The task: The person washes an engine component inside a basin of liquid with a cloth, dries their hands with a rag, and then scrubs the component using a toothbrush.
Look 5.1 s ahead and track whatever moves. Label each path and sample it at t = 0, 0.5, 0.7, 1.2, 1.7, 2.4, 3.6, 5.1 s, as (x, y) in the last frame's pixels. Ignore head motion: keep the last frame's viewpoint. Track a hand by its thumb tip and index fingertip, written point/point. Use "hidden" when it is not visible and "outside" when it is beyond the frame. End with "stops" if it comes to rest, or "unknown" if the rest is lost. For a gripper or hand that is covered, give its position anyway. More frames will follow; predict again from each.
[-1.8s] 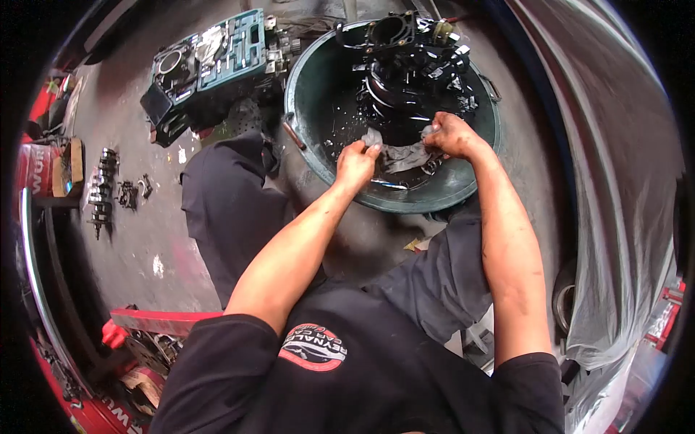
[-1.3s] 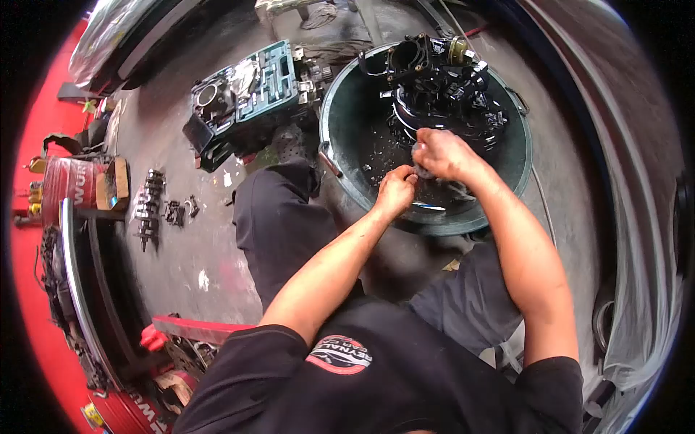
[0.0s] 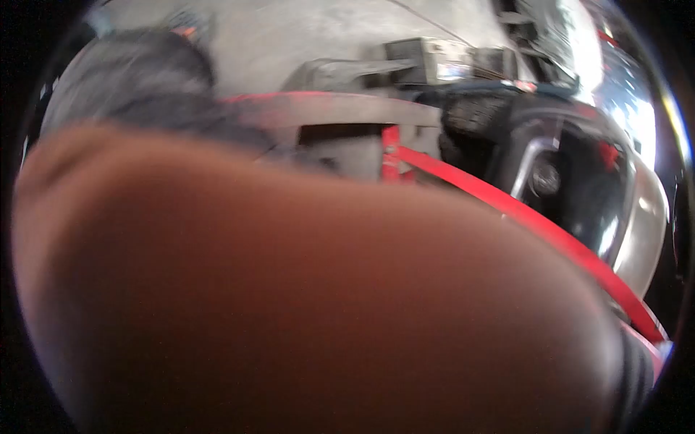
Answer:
grey wet cloth: (111, 237) (101, 240) (97, 233) (64, 185) (100, 188) stops
left hand: (62, 251)/(69, 238) (74, 263)/(74, 265) (79, 273)/(77, 276) (61, 267)/(65, 267) (49, 343)/(41, 329) unknown
right hand: (61, 254)/(62, 238) (54, 199)/(56, 183) (58, 267)/(56, 224) (46, 280)/(46, 250) (66, 250)/(59, 224) (98, 248)/(92, 230) unknown

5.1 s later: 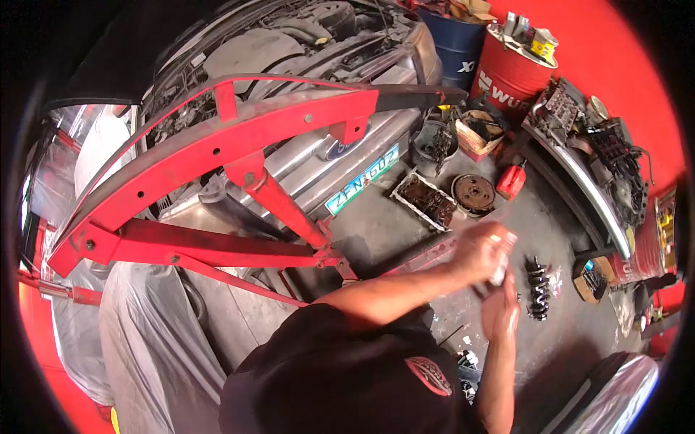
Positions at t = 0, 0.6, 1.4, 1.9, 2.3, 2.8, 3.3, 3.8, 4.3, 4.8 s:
white rag: (500, 269) (517, 218) (427, 248) (333, 315) (297, 396) (233, 410) (193, 393) (131, 342) (136, 296) (142, 297)
left hand: (511, 239)/(505, 242) (520, 203)/(511, 197) (422, 246)/(415, 246) (333, 322)/(316, 323) (287, 403)/(285, 402) (223, 409)/(228, 409) (173, 394)/(177, 388) (113, 341)/(118, 338) (125, 291)/(126, 291) (133, 280)/(135, 278)
right hand: (520, 277)/(498, 257) (541, 194)/(507, 181) (430, 209)/(401, 253) (345, 340)/(330, 331) (287, 394)/(293, 394) (200, 406)/(221, 419) (172, 388)/(177, 396) (122, 324)/(126, 334) (135, 286)/(136, 288) (144, 274)/(140, 271)

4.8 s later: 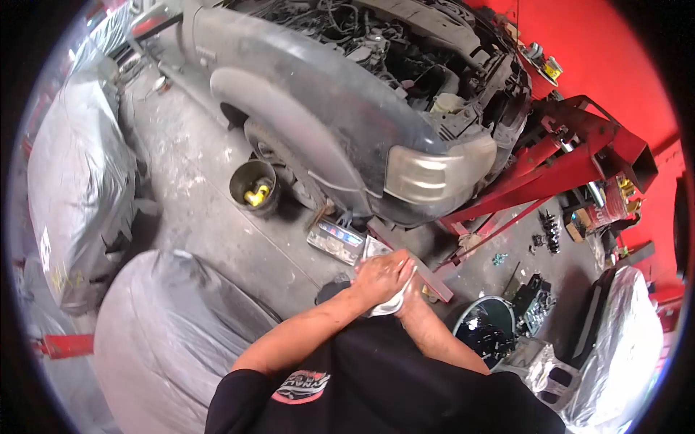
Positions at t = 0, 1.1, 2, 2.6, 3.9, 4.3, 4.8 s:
white rag: (389, 301) (391, 165) (372, 196) (374, 169) (336, 205) (341, 257) (347, 328)
left hand: (411, 263)/(404, 260) (411, 192)/(411, 198) (373, 180)/(394, 177) (399, 187)/(405, 188) (322, 217)/(355, 212) (285, 203)/(313, 215) (383, 336)/(395, 337)
right hand: (397, 251)/(371, 253) (347, 127)/(395, 146) (367, 189)/(386, 194) (362, 130)/(392, 145) (343, 200)/(355, 207) (326, 254)/(332, 246) (363, 336)/(370, 317)

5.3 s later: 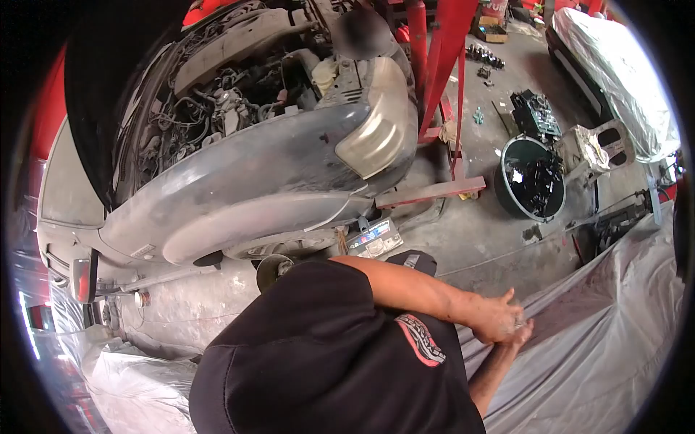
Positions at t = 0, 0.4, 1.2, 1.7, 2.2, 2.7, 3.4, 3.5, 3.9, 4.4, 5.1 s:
white rag: (518, 322) (557, 263) (545, 169) (520, 113) hidden hidden hidden hidden hidden (533, 109) (546, 146)
left hand: (494, 338)/(501, 335) (548, 263)/(564, 265) (546, 165)/(544, 168) (521, 107)/(517, 106) unknown
right hand: (529, 317)/(517, 300) (571, 268)/(552, 248) (550, 169)/(553, 166) (649, 123)/(651, 123) (625, 90)/(627, 86) (610, 93)/(614, 92) (543, 184)/(536, 188) (546, 178)/(538, 182) (559, 155)/(556, 163) (549, 144)/(548, 148) (553, 167)/(562, 174)

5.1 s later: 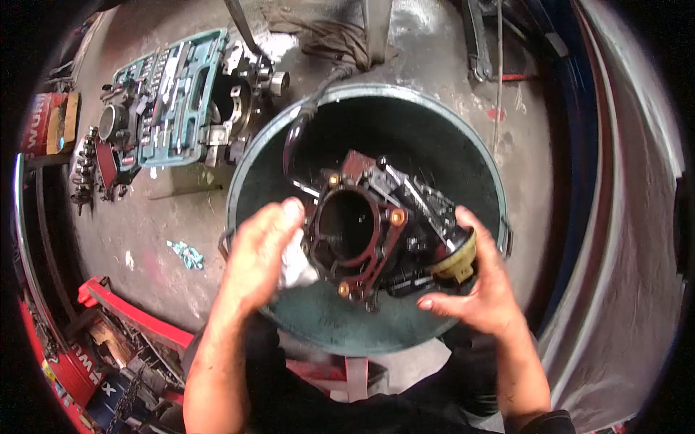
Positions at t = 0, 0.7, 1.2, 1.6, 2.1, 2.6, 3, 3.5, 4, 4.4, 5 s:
white rag: (293, 264) (323, 269) (352, 218) (372, 202) (337, 195) (276, 235) (278, 243) (279, 252) (310, 240) (327, 275) (355, 275)
black engine intake manifold: (386, 233) (374, 258) (384, 229) (402, 243) (395, 222) (363, 236) (327, 246) (354, 229) (389, 233) (406, 229) (440, 222)
left hand: (290, 208)/(297, 229) (345, 251)/(330, 248) (397, 198)/(380, 190) (414, 175)/(401, 187) (358, 174)/(355, 178) (314, 200)/(309, 200) (275, 189)/(284, 183) (329, 226)/(317, 210) (310, 192)/(318, 200) (325, 255)/(334, 251) (346, 256)/(345, 237)
right hand: (423, 305)/(457, 219) (396, 346)/(421, 298) (431, 310)/(449, 274) (454, 294)/(465, 272) (401, 249)/(410, 238) (350, 294)/(363, 290) (287, 323)/(314, 302) (329, 352)/(398, 318) (366, 308)/(406, 292) (380, 303)/(401, 290) (412, 293)/(438, 273)

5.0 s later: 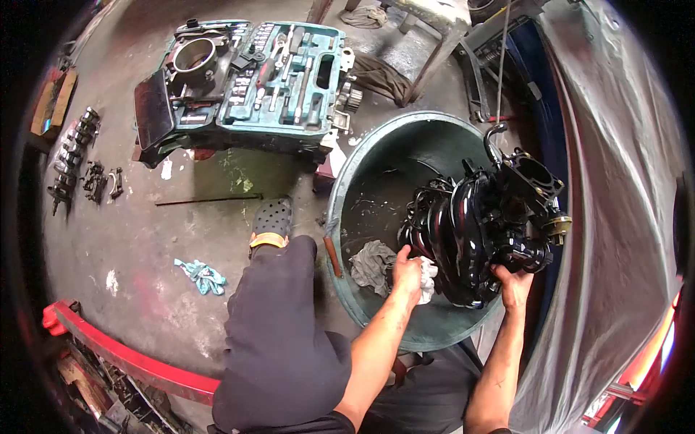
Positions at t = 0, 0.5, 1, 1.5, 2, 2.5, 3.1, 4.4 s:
white rag: (425, 278) (435, 272) (444, 264) (446, 274) (435, 260) (410, 260) (413, 295) (425, 291)
black engine intake manifold: (478, 228) (489, 232) (483, 228) (472, 240) (472, 243) (466, 246) (458, 253) (466, 253)
left hand: (419, 260)/(407, 246) (431, 255)/(433, 241) (439, 248)/(435, 226) (444, 257)/(430, 238) (434, 244)/(431, 236) (419, 237)/(390, 212) (421, 275)/(410, 258) (428, 277)/(406, 251)
right hand: (495, 270)/(509, 251) (515, 278)/(525, 249) (504, 276)/(508, 256) (491, 284)/(491, 268) (487, 286)/(489, 270) (478, 287)/(483, 268) (494, 272)/(492, 261) (533, 272)/(553, 258)

